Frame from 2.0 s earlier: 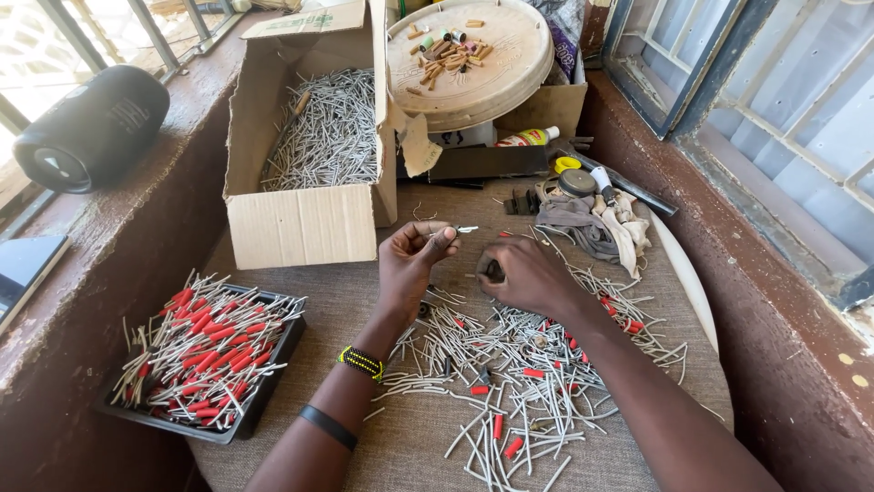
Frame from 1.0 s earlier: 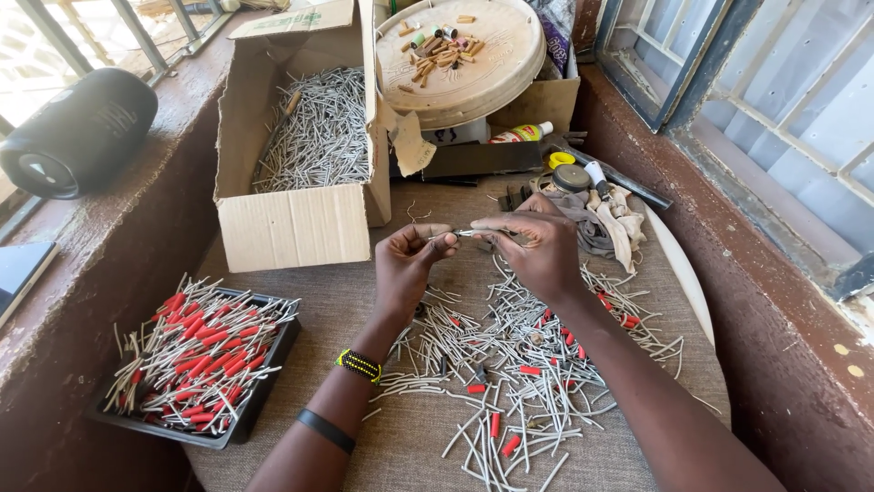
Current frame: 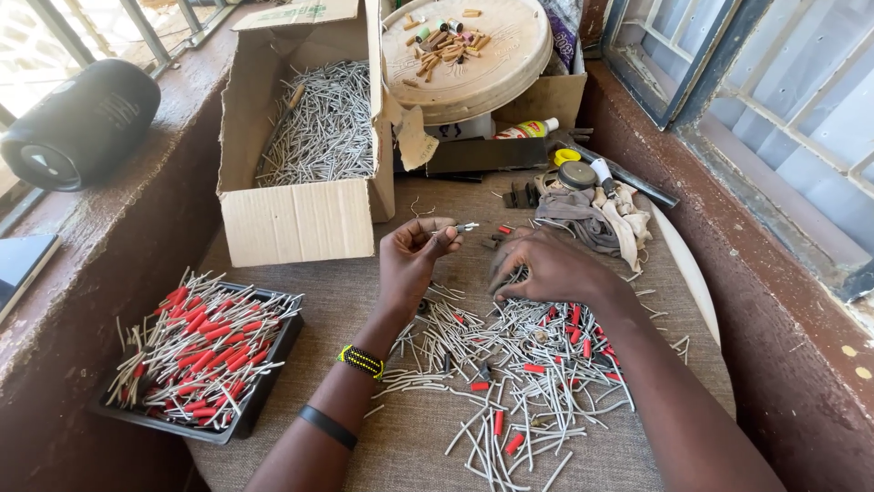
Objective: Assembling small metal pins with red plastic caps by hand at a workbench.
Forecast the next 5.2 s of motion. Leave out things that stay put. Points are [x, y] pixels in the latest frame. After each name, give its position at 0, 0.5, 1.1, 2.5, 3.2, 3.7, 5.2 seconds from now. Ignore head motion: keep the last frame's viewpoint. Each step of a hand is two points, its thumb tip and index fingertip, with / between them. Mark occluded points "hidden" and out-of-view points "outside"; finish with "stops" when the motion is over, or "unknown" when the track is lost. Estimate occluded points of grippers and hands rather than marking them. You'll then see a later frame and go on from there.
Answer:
left hand: [454, 228]/[453, 223] [462, 232]/[458, 224] [468, 234]/[463, 227] [468, 232]/[464, 224] [465, 236]/[470, 219] [470, 237]/[470, 221] [464, 232]/[464, 219]
right hand: [500, 296]/[496, 294] [490, 231]/[492, 219] [493, 235]/[489, 225] [497, 229]/[493, 220] [492, 228]/[487, 219] [486, 242]/[482, 225] [490, 228]/[491, 210]

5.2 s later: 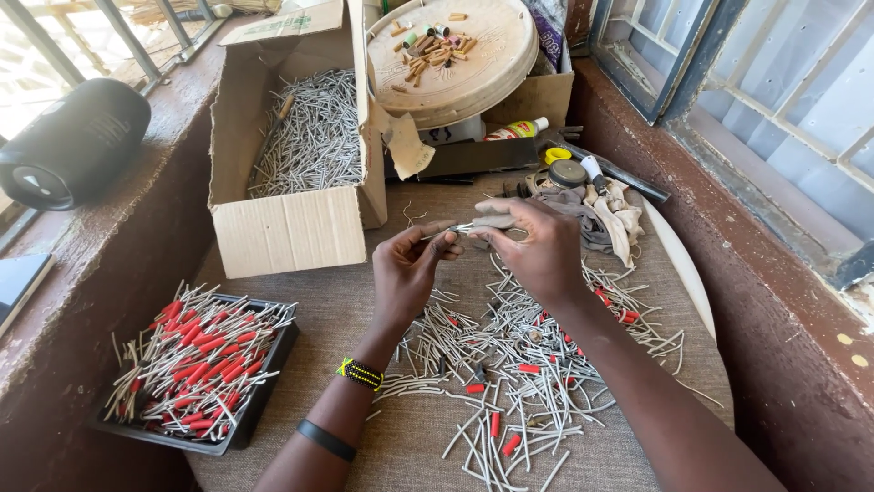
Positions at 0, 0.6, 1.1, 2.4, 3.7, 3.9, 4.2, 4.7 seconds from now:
left hand: [453, 236]/[452, 223] [448, 231]/[447, 219] [445, 230]/[445, 218] [171, 331]/[172, 325] [442, 266]/[455, 260] [454, 274]/[485, 256] [467, 281]/[479, 286] [461, 287]/[467, 283]
right hand: [478, 230]/[477, 212] [479, 229]/[478, 197] [471, 241]/[464, 201] [481, 246]/[476, 236] [498, 259]/[489, 254] [518, 259]/[506, 251] [521, 292]/[507, 266] [525, 238]/[517, 227]

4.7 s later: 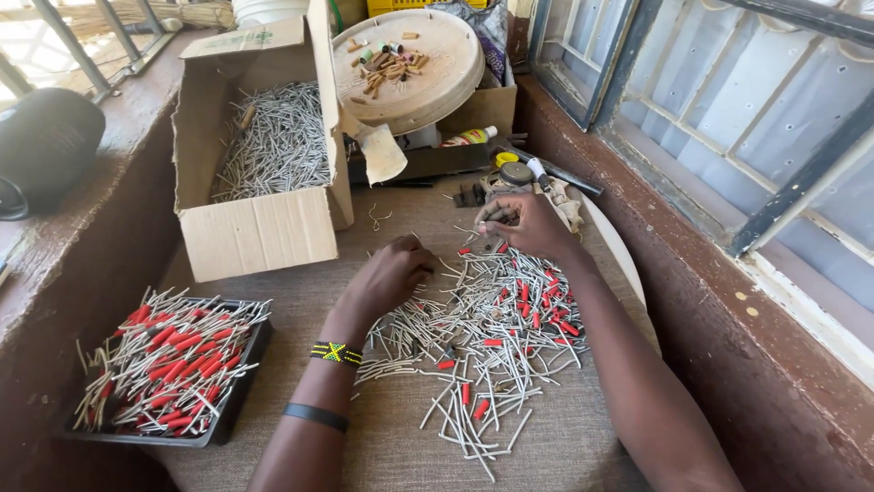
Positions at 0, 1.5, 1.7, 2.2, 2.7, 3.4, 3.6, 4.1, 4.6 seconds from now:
left hand: [428, 278]/[433, 274] [435, 227]/[433, 221] [428, 223]/[428, 219] [431, 226]/[428, 216] [425, 224]/[422, 218] [427, 226]/[425, 222] [438, 232]/[435, 226] [419, 221]/[423, 212] [421, 222]/[424, 213]
right hand: [483, 229]/[475, 220] [447, 213]/[451, 206] [451, 211]/[451, 198] [464, 229]/[462, 223] [473, 209]/[466, 205] [451, 214]/[453, 197] [443, 225]/[444, 208] [467, 272]/[465, 274] [463, 214]/[460, 208]

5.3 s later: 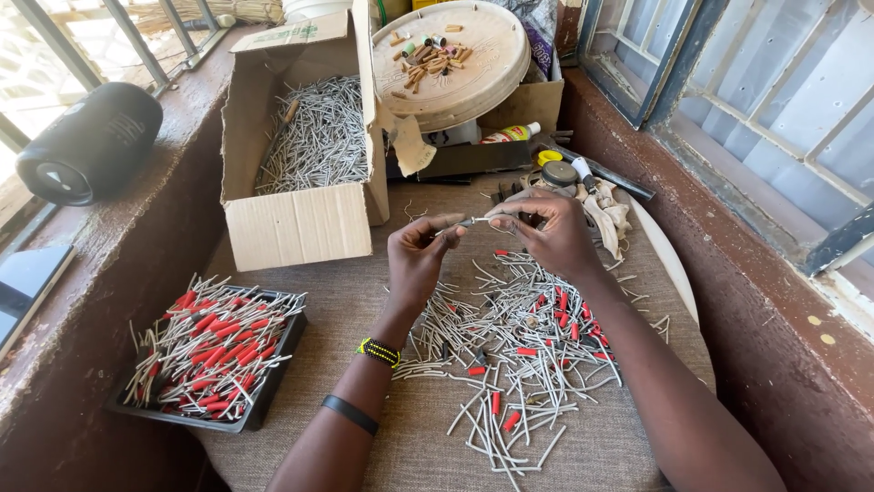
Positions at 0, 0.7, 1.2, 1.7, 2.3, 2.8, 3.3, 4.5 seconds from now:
black cap with metal pins: [468, 221] [478, 232] [462, 233] [450, 227] hidden hidden hidden hidden
left hand: [466, 229]/[461, 216] [471, 238]/[470, 229] [476, 239]/[466, 225] [468, 234]/[457, 221] [128, 357]/[125, 355] [140, 325]/[155, 325] [147, 317]/[171, 299] [465, 268]/[470, 268]
right hand: [496, 217]/[492, 212] [496, 235]/[494, 220] [493, 229]/[486, 211] [479, 229]/[481, 207] [485, 243]/[482, 232] [487, 240]/[483, 232] [493, 240]/[490, 232] [506, 270]/[504, 267]

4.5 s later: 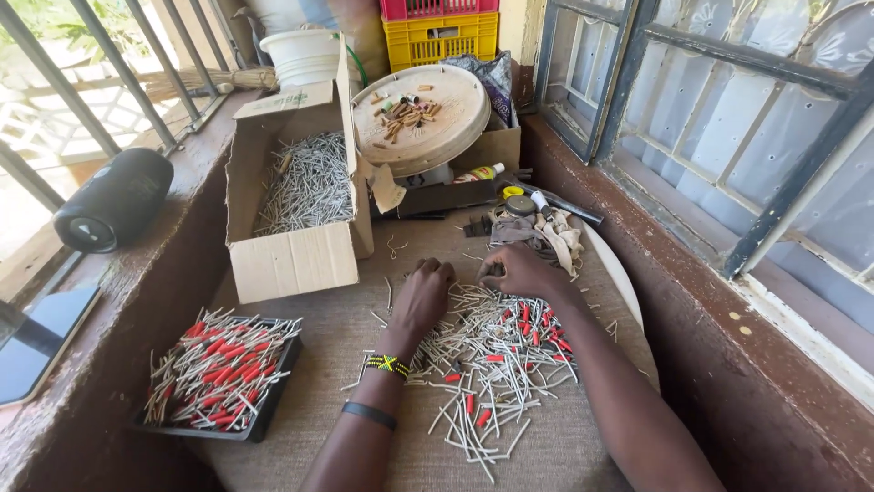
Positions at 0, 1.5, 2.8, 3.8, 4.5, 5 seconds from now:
left hand: [445, 286]/[450, 286] [450, 287]/[456, 274] [459, 266]/[461, 254] [454, 248]/[448, 237] [455, 254]/[447, 248] [448, 252]/[438, 242]
right hand: [479, 284]/[478, 282] [457, 303]/[460, 294] [468, 267]/[465, 252] [469, 253]/[462, 247] [479, 254]/[475, 271] [473, 276]/[472, 268]

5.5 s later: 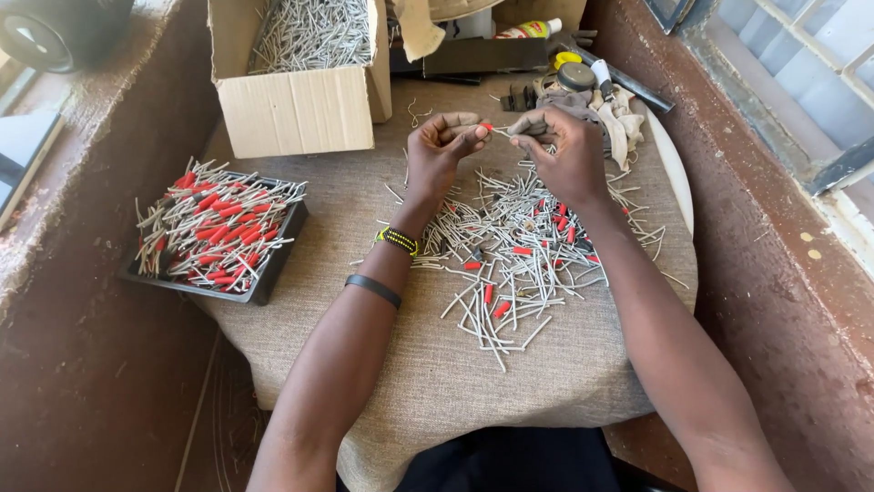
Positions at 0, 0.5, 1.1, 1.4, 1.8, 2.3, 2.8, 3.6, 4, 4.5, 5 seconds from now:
left hand: [487, 128]/[477, 114] [489, 129]/[479, 118] [495, 129]/[483, 113] [506, 141]/[498, 128] [496, 125]/[490, 119] [491, 122]/[474, 97] [478, 122]/[466, 112] [486, 129]/[484, 116] [485, 129]/[481, 112] [490, 127]/[485, 114] [495, 126]/[488, 114]
right hand: [515, 131]/[512, 121] [517, 124]/[516, 123] [509, 134]/[515, 124] [511, 128]/[519, 119] [520, 122]/[518, 117] [515, 121]/[512, 120] [507, 175]/[508, 172] [525, 133]/[521, 121] [521, 132]/[517, 119] [519, 128]/[513, 117] [514, 133]/[512, 121]

